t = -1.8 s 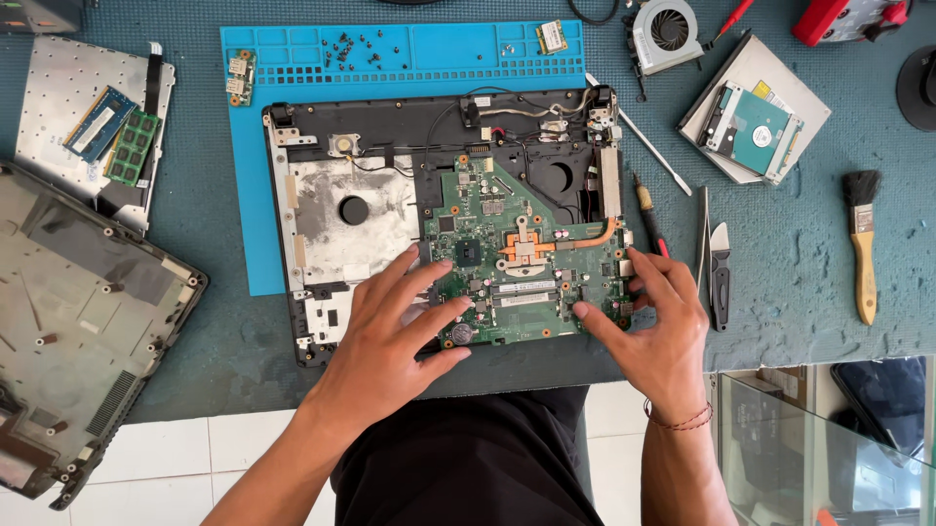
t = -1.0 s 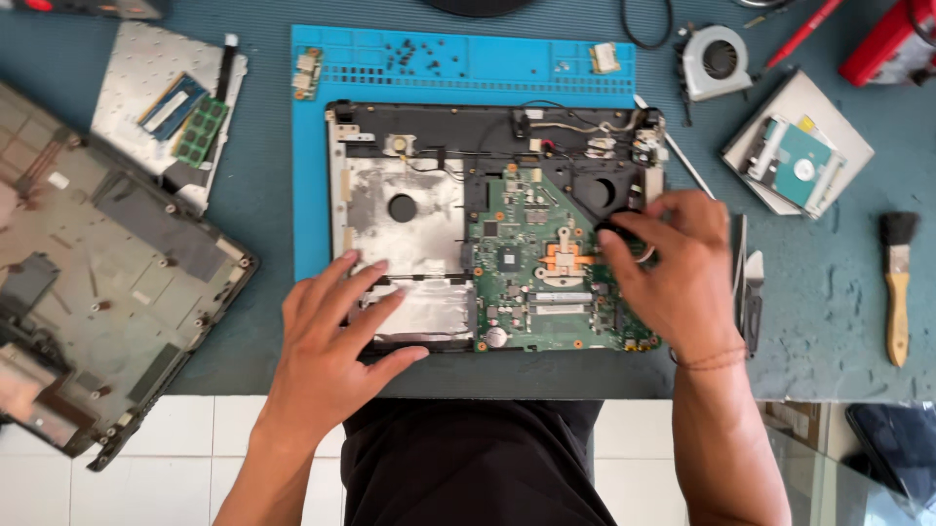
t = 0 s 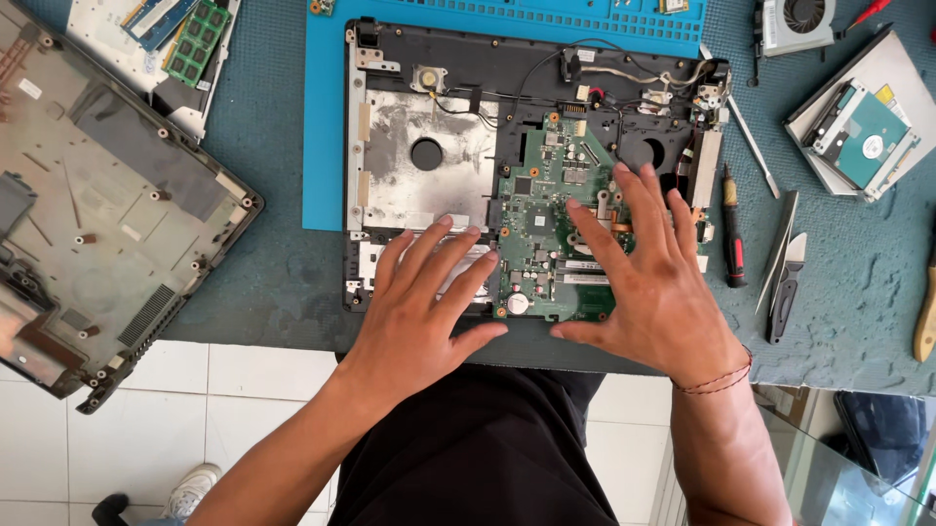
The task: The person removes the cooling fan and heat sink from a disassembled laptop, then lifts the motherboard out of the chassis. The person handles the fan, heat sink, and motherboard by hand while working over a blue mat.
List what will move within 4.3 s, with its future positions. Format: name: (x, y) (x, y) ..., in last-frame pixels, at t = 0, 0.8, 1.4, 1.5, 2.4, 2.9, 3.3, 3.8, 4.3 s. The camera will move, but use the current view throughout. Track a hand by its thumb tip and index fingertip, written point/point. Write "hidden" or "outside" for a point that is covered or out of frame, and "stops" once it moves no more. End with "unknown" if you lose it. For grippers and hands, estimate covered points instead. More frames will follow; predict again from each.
green laptop motherboard with copper heat sink: (588, 241) (592, 237) (587, 235) (588, 235) (589, 241) (590, 241) (593, 245) (601, 252) (609, 257)
left hand: (507, 324)/(495, 259) (503, 318)/(492, 293) (501, 320)/(488, 295) (500, 319)/(494, 281) (487, 325)/(495, 286) (500, 329)/(504, 277) (493, 319)/(502, 283) (502, 328)/(513, 308) (511, 338)/(525, 329)
right hand: (553, 340)/(570, 208) (548, 330)/(579, 216) (549, 329)/(572, 218) (550, 330)/(574, 219) (562, 336)/(573, 228) (614, 358)/(669, 225) (636, 335)/(703, 258) (650, 329)/(706, 277) (659, 335)/(730, 290)

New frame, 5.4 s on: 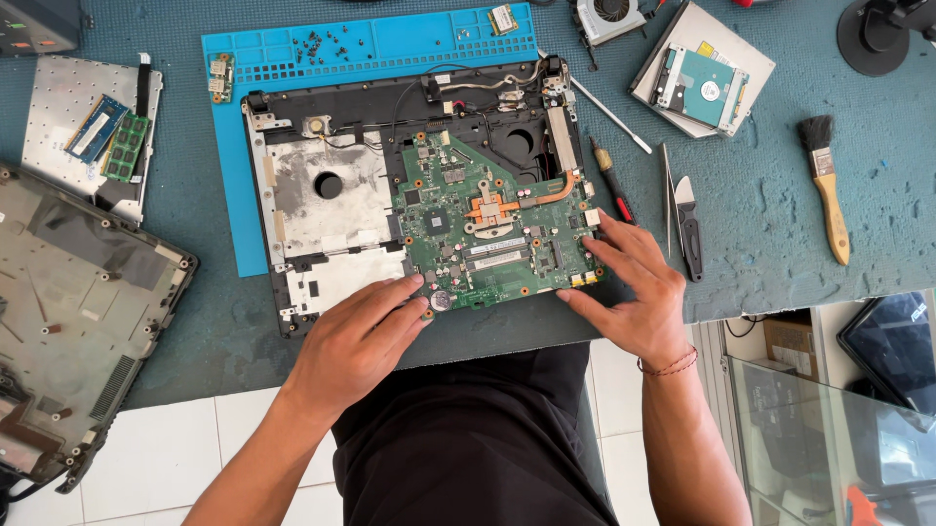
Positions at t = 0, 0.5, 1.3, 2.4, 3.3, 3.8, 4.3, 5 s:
left hand: (425, 313)/(427, 303) (424, 314)/(427, 307) (425, 311)/(428, 304) (414, 310)/(406, 296) (412, 305)/(397, 277) (413, 307)/(401, 294) (412, 307)/(391, 313) (412, 310)/(389, 316)
right hand: (559, 286)/(588, 243) (562, 287)/(591, 243) (571, 200)/(596, 173) (547, 181)/(579, 163) (562, 167)/(575, 164) (546, 166)/(559, 126) (527, 163)/(533, 166) (514, 171)/(524, 164)

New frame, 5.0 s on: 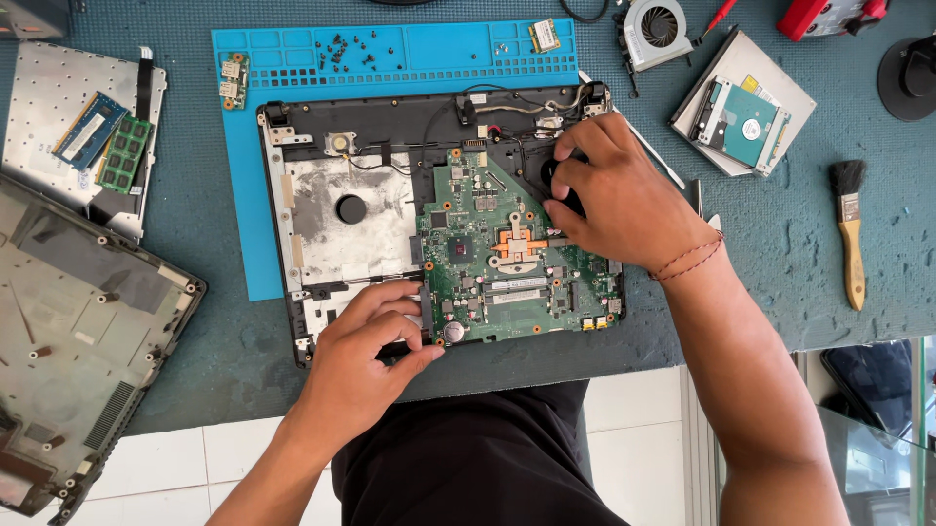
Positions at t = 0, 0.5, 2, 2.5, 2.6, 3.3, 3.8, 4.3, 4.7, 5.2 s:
green laptop motherboard with copper heat sink: (512, 257) (512, 259) (510, 260) (509, 260) (508, 259) (517, 259) (557, 228) (553, 84) outside outside
left hand: (437, 349)/(414, 356) (436, 351)/(408, 358) (467, 346)/(465, 305) (465, 346)/(464, 313) (466, 341)/(464, 314) (480, 352)/(468, 330) (484, 310)/(474, 268) (442, 39)/outside outside outside
right hand: (549, 205)/(560, 198) (548, 198)/(545, 196) (533, 181)/(533, 182) (537, 173)/(540, 173) (545, 164)/(547, 166) (618, 371)/(617, 258) (672, 227)/(664, 227) (678, 78)/(688, 87) outside outside

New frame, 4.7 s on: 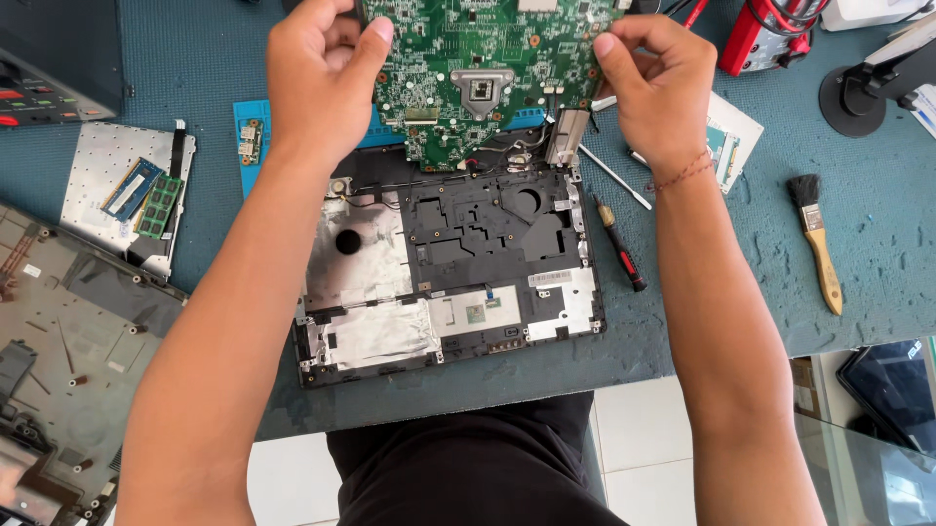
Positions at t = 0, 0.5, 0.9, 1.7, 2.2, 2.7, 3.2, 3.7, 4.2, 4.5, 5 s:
green laptop motherboard with copper heat sink: (486, 51) (482, 55) (473, 62) (478, 90) (479, 111) stops
left hand: (381, 26)/(378, 0) (381, 19)/(387, 23) (374, 32)/(373, 14) (389, 72)/(388, 46) (399, 95)/(384, 79) (397, 103)/(389, 85) (394, 106)/(385, 83) (395, 108)/(386, 88) (395, 107)/(383, 84) (393, 109)/(385, 94) (389, 110)/(381, 94)
right hand: (600, 38)/(603, 45) (586, 23)/(590, 28) (580, 26)/(577, 23) (581, 46)/(582, 36) (569, 105)/(571, 104) (556, 126)/(555, 124) stops

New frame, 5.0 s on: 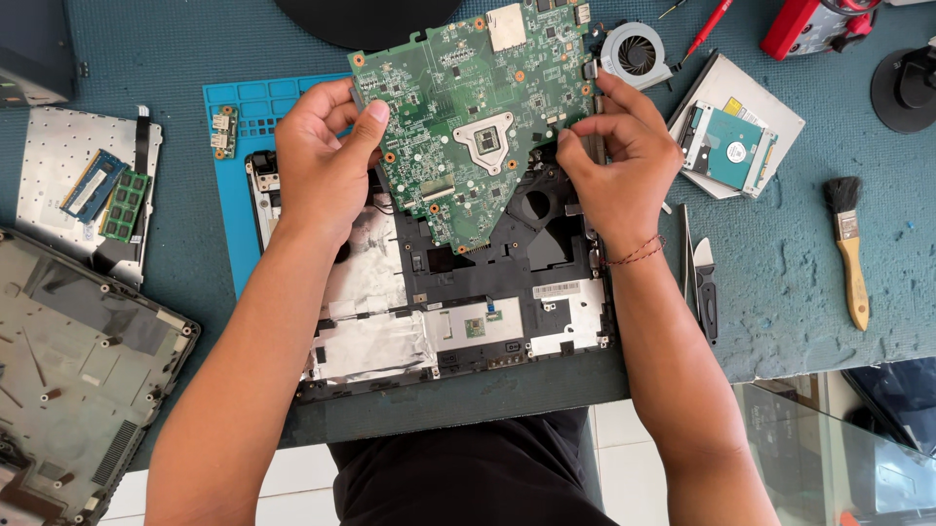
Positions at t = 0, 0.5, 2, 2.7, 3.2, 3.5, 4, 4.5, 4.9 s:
right hand: (569, 131)/(571, 126) (594, 114)/(594, 106) (564, 125)/(561, 124) (567, 130)/(559, 130) (561, 122)/(561, 120) (564, 118)/(559, 116) (565, 121)/(561, 116) stops

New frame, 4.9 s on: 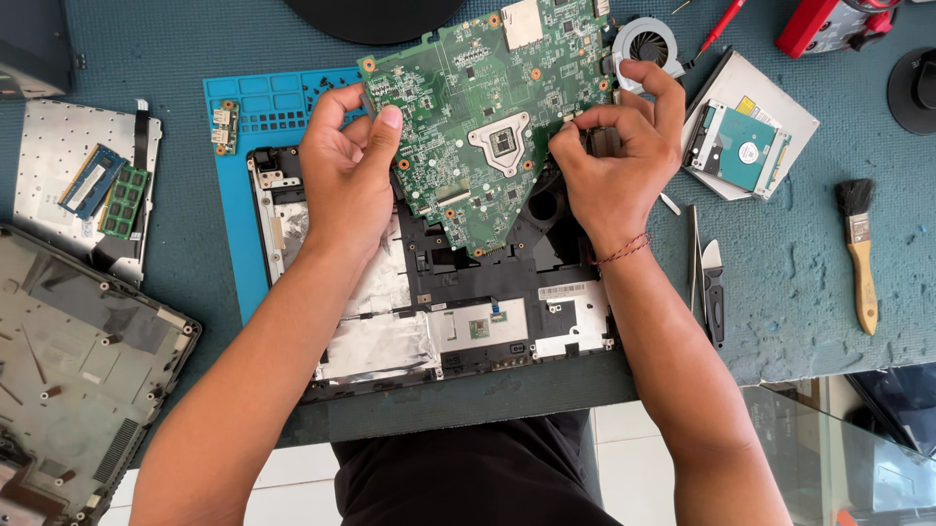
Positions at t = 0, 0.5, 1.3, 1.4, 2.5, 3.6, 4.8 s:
green laptop motherboard with copper heat sink: (491, 113) (491, 111) (508, 118) (527, 135) (506, 343) (307, 295) (318, 285)
left hand: (395, 109)/(380, 95) (392, 111)/(376, 94) (400, 116)/(383, 94) (412, 131)/(395, 109) (397, 410)/(415, 424) (234, 364)/(243, 310) (250, 353)/(254, 301)
right hand: (579, 125)/(574, 122) (583, 136)/(577, 141) (641, 160)/(659, 105) (651, 171)/(668, 133) (674, 330)/(621, 261) (609, 230)/(609, 211) (569, 261)/(559, 256)

